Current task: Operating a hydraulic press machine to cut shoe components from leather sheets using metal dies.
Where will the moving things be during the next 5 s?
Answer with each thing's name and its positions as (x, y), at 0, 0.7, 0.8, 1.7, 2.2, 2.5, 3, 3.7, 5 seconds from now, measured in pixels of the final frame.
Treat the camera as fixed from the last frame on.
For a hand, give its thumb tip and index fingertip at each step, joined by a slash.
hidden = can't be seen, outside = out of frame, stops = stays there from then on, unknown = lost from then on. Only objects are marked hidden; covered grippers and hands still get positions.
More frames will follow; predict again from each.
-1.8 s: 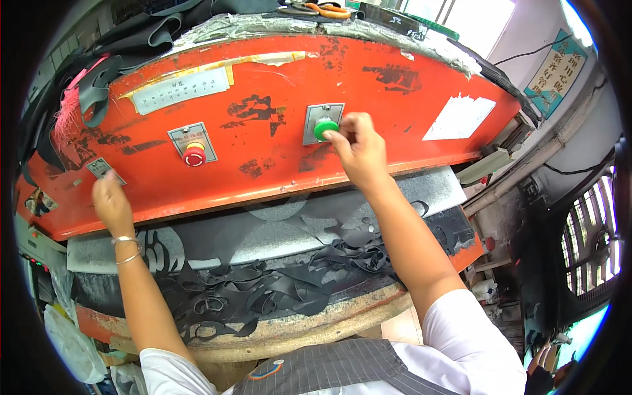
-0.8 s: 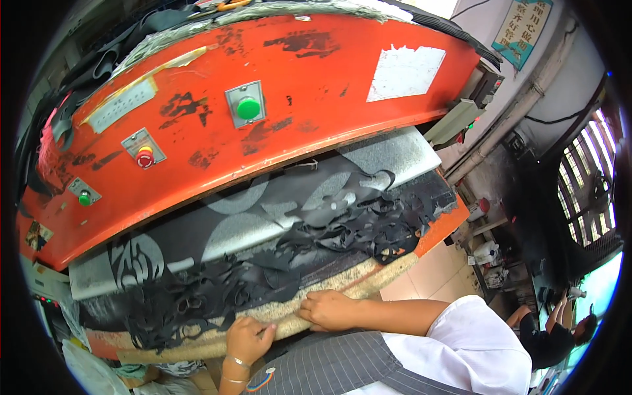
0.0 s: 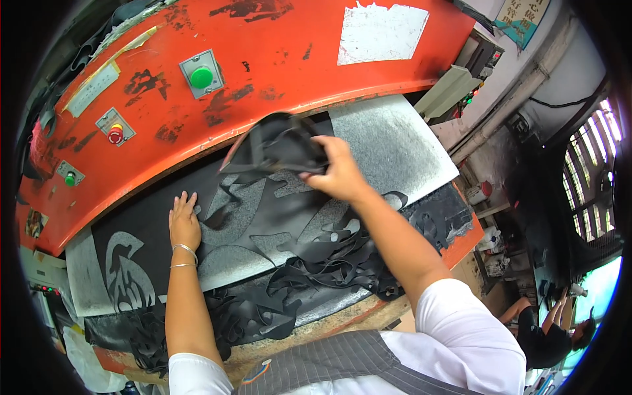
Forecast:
large arch-shaped metal cutting die: (276, 150) (312, 325) (306, 312) stops
small kidney-shaped metal cutting die: hidden hidden hidden hidden (191, 355) (193, 348) (154, 301) (149, 290) hidden
arch-shaped black leather cutout: (272, 148) (286, 316) (267, 332) outside hidden hidden hidden hidden hidden
sliding press table with wooden handle: (276, 252) (276, 252) (276, 252) (276, 252) (276, 252) (276, 252) (276, 252) (276, 252) (198, 302)
left hand: (188, 210)/(192, 195) (310, 330)/(304, 320) (279, 345)/(274, 342) outside outside (189, 394)/(189, 390) (163, 303)/(160, 298) (174, 305)/(169, 296) (201, 370)/(200, 369)
right hand: (305, 178)/(315, 141) (331, 343)/(317, 317) (330, 339)/(320, 312) (294, 373)/(273, 357) (210, 343)/(204, 329) (210, 348)/(203, 332) (173, 305)/(174, 286) (178, 297)/(165, 272) (226, 377)/(217, 367)

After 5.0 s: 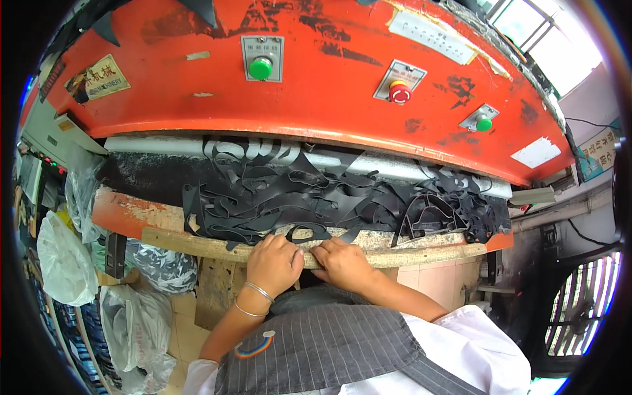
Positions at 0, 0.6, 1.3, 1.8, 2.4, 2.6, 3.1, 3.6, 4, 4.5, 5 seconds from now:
small kidney-shaped metal cutting die: hidden (329, 127) (324, 132) (323, 142) (323, 142) (323, 142) (332, 127) (314, 116) stops
sliding press table with wooden handle: (306, 193) (310, 193) (310, 193) (310, 193) (308, 190) (305, 192) (308, 199) (308, 199) (308, 199) (308, 199) (292, 192)
left hand: (302, 253)/(295, 255) (308, 181)/(310, 164) (310, 173)/(312, 158) (279, 63)/(268, 74) (300, 255)/(294, 252) (303, 255)/(292, 255) (308, 174)/(307, 157) (303, 150)/(298, 129) (294, 52)/(288, 60) (276, 232)/(269, 235) (278, 262)/(273, 263)
right hand: (319, 274)/(319, 257) (326, 133)/(334, 125) (324, 165)/(329, 135) (483, 92)/(509, 98) (317, 272)/(317, 252) (323, 265)/(321, 250) (330, 143)/(337, 130) (319, 137)/(320, 109) (467, 78)/(488, 82) (443, 123)/(462, 116) (323, 147)/(333, 126)

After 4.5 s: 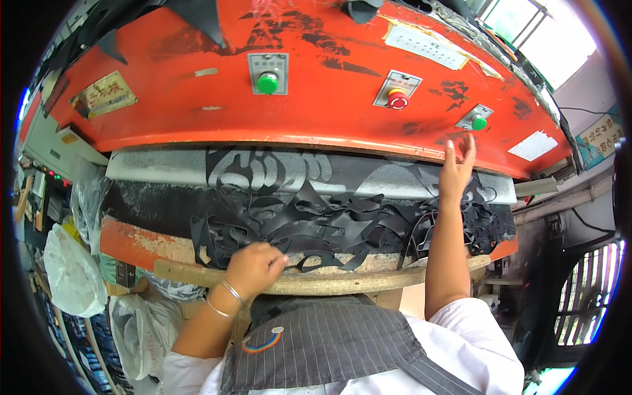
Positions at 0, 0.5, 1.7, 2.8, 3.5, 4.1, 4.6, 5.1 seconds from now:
small kidney-shaped metal cutting die: (316, 142) (316, 142) (260, 124) hidden hidden (238, 120) (359, 140) (356, 165)
sliding press table with wooden handle: (311, 212) (297, 204) (285, 203) (285, 203) (290, 204) (319, 202) stops
left hand: (285, 258)/(278, 260) (288, 283)/(283, 283) (258, 159)/(250, 147) (304, 81)/(297, 92) (285, 280)/(277, 285) (236, 136)/(227, 116) (270, 150)/(269, 143) (303, 190)/(306, 177)
right hand: (446, 142)/(465, 132) (326, 171)/(335, 149) (272, 129)/(267, 107) (493, 91)/(505, 106) (260, 117)/(257, 94) (241, 125)/(240, 117) (350, 150)/(361, 131) (356, 189)/(354, 159)

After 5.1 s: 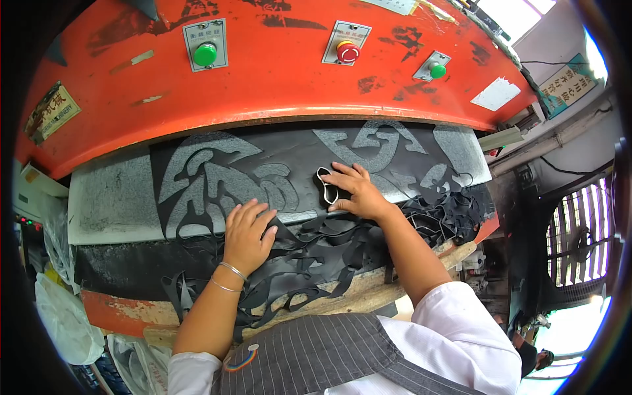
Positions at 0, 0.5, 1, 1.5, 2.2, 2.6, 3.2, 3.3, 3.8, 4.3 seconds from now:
small kidney-shaped metal cutting die: (327, 187) (322, 191) (322, 191) (322, 191) (346, 168) (347, 171) (356, 171) (355, 172) (351, 176) (348, 178)
sliding press table with wooden handle: (291, 227) (291, 227) (291, 227) (303, 229) (304, 226) (304, 226) (304, 226) (304, 226) (307, 227) (305, 235)
left hand: (273, 230)/(273, 214) (253, 193)/(251, 191) (291, 288)/(278, 296) (313, 317)/(306, 314) (331, 227)/(326, 217) (340, 224)/(332, 210) (205, 111)/(202, 132) (192, 112)/(189, 143) (324, 310)/(315, 302) (330, 281)/(322, 277)
right hand: (331, 211)/(323, 178) (406, 142)/(430, 118) (381, 242)/(392, 208) (325, 314)/(326, 305) (350, 179)/(336, 156) (350, 181)/(347, 158) (467, 94)/(491, 86) (463, 97)/(494, 89) (341, 312)/(331, 293) (361, 197)/(350, 175)

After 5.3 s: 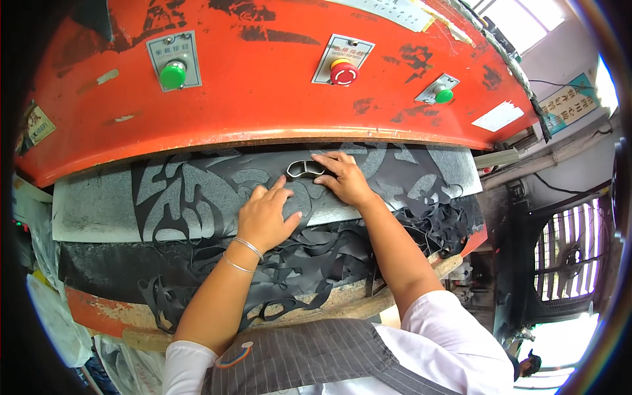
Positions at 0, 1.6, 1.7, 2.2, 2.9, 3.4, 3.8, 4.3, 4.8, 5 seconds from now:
small kidney-shaped metal cutting die: (305, 169) (300, 173) (307, 177) (295, 156) hidden hidden (283, 143) (285, 248) (398, 251) (401, 179)
bunch of small black leather cutouts: hidden hidden hidden hidden hidden hidden hidden hidden (379, 266) (376, 283)
sliding press table with wooden handle: (281, 232) (281, 232) (281, 232) (281, 232) (281, 232) (260, 242) (272, 232) (310, 220) stops
left hand: (296, 218)/(288, 196) (296, 256)/(293, 240) (291, 240)/(289, 213) (288, 240)/(289, 214) (203, 188)/(184, 209) (266, 338)/(259, 339) (258, 329)/(252, 329) (281, 275)/(264, 250) (389, 264)/(379, 263) (383, 276)/(375, 281)
right hand: (314, 184)/(313, 156) (311, 183)/(316, 161) (312, 183)/(316, 164) (302, 169)/(302, 144) (416, 126)/(416, 126) (247, 286)/(247, 273) (278, 172)/(283, 145) (301, 254)/(296, 223) (406, 260)/(402, 249) (395, 194)/(394, 177)

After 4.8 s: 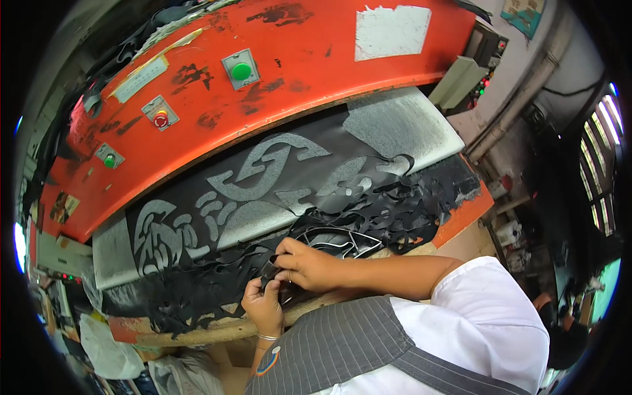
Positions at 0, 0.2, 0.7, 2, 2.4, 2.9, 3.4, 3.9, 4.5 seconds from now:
small kidney-shaped metal cutting die: (271, 271) (289, 196) (298, 179) hidden (291, 182) (301, 166) (301, 170) (305, 171) (311, 172)
bunch of small black leather cutouts: (265, 282) (265, 297) (266, 288) (268, 317) (259, 280) (281, 194) (276, 193) (126, 237) (265, 310)
sliding press table with wooden handle: (286, 232) (286, 232) (286, 232) (292, 243) (294, 245) (294, 245) (294, 245) (294, 245) (298, 242)
left hand: (275, 281)/(270, 280) (271, 292)/(269, 295) (273, 281)/(268, 286) (274, 310)/(267, 317) (269, 272)/(261, 277) (291, 190)/(284, 193) (279, 185)/(276, 193) (131, 223)/(136, 233) (272, 302)/(264, 308)
right hand: (281, 280)/(277, 269) (295, 210)/(288, 195) (310, 192)/(301, 169) (339, 309)/(330, 290) (320, 266)/(318, 243) (307, 176)/(311, 158) (313, 187)/(311, 158) (277, 167)/(297, 156) (344, 307)/(338, 290)

